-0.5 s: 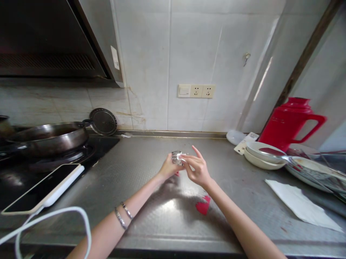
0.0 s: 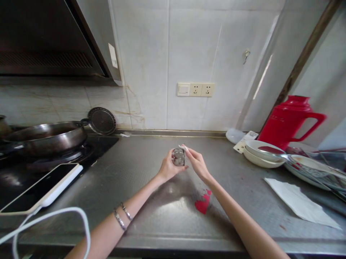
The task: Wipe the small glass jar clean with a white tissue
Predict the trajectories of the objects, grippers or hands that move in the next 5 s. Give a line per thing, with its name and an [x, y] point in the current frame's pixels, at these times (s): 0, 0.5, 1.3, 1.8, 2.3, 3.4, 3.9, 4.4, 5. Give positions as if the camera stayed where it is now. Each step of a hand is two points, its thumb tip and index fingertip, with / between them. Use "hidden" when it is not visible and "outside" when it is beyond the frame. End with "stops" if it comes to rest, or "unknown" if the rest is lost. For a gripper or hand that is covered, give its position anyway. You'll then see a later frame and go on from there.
small folded white tissue: [183, 147] [184, 149] [185, 153] [180, 152] [176, 153] [178, 152] [180, 150] [178, 152] [188, 147]
left hand: [188, 167]/[179, 151] [188, 170]/[177, 146] [185, 173]/[179, 151] [184, 174]/[180, 151] [182, 170]/[181, 154] [181, 163]/[175, 148] [180, 168]/[179, 150] [180, 164]/[177, 153] [185, 168]/[179, 153]
right hand: [186, 150]/[181, 146] [181, 155]/[177, 149] [183, 151]/[180, 157] [184, 155]/[178, 154] [180, 162]/[174, 159] [179, 163]/[172, 157] [184, 158]/[177, 152] [177, 163]/[171, 161] [192, 150]/[185, 148]

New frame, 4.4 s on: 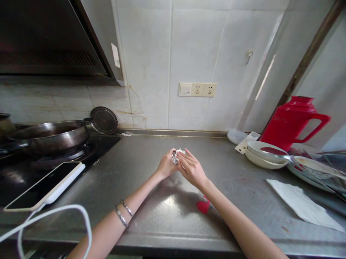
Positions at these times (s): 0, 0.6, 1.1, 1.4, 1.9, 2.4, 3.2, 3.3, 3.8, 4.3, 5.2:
small folded white tissue: [180, 152] [190, 147] [183, 150] [188, 152] [181, 150] [180, 156] [184, 150] [183, 151] [190, 150] [182, 150] [183, 151]
left hand: [182, 164]/[179, 152] [187, 168]/[181, 153] [189, 165]/[184, 154] [189, 163]/[184, 153] [188, 166]/[183, 155] [188, 164]/[185, 158] [192, 164]/[188, 157] [191, 162]/[186, 157] [189, 160]/[185, 156] [183, 156]/[183, 157] [185, 169]/[178, 151]
right hand: [179, 163]/[173, 160] [194, 150]/[187, 148] [187, 156]/[181, 151] [193, 151]/[186, 154] [184, 158]/[177, 151] [185, 161]/[177, 159] [189, 159]/[182, 154] [188, 160]/[180, 154] [194, 151]/[187, 148] [177, 167]/[179, 148] [183, 155]/[179, 150]

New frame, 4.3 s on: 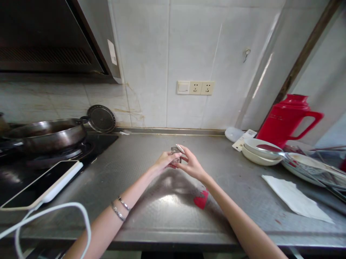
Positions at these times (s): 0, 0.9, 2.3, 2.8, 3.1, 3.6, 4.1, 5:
left hand: [181, 153]/[181, 155] [183, 166]/[176, 148] [180, 167]/[178, 150] [183, 168]/[178, 152] [185, 167]/[179, 151] [182, 166]/[176, 153] [186, 167]/[179, 152] [185, 166]/[181, 153]
right hand: [175, 164]/[176, 146] [180, 152]/[177, 147] [180, 160]/[173, 157] [183, 151]/[179, 147] [179, 158]/[171, 152] [184, 157]/[176, 152] [182, 155]/[175, 149] [178, 157]/[171, 153]

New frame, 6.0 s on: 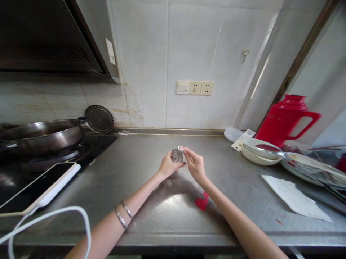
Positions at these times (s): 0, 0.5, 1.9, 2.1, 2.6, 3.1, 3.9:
left hand: [185, 163]/[178, 154] [184, 159]/[182, 156] [183, 171]/[177, 143] [185, 170]/[178, 146] [184, 171]/[179, 149] [182, 167]/[176, 148] [187, 169]/[179, 148]
right hand: [185, 152]/[180, 148] [181, 158]/[176, 154] [182, 151]/[178, 148] [185, 148]/[180, 150] [184, 153]/[178, 150] [180, 161]/[172, 157] [186, 152]/[179, 149]

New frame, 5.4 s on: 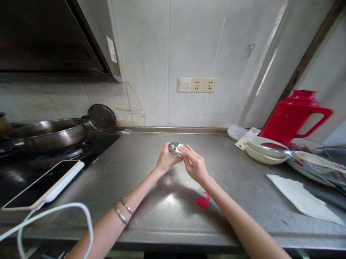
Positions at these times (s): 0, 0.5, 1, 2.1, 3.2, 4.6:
small clear glass jar: [174, 150] [179, 155] [175, 151] [174, 152] [179, 154] [179, 155]
left hand: [184, 158]/[175, 146] [184, 165]/[180, 150] [182, 161]/[174, 145] [180, 160]/[177, 151] [187, 164]/[180, 151] [186, 167]/[179, 147]
right hand: [184, 157]/[176, 150] [182, 159]/[173, 154] [185, 156]/[177, 151] [179, 163]/[171, 160] [186, 149]/[182, 145] [186, 151]/[181, 146]

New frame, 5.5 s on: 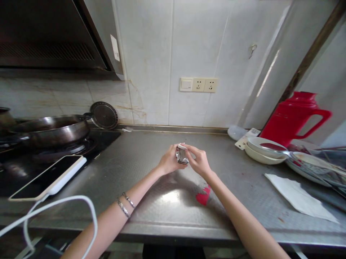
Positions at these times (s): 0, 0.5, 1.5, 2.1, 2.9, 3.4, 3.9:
small clear glass jar: [182, 155] [180, 155] hidden [181, 150] [178, 150] [176, 147] [180, 150]
right hand: [187, 151]/[180, 147] [184, 159]/[176, 154] [187, 156]/[179, 150] [189, 150]/[183, 143] [186, 152]/[178, 145] [189, 152]/[182, 147] [183, 149]/[181, 141]

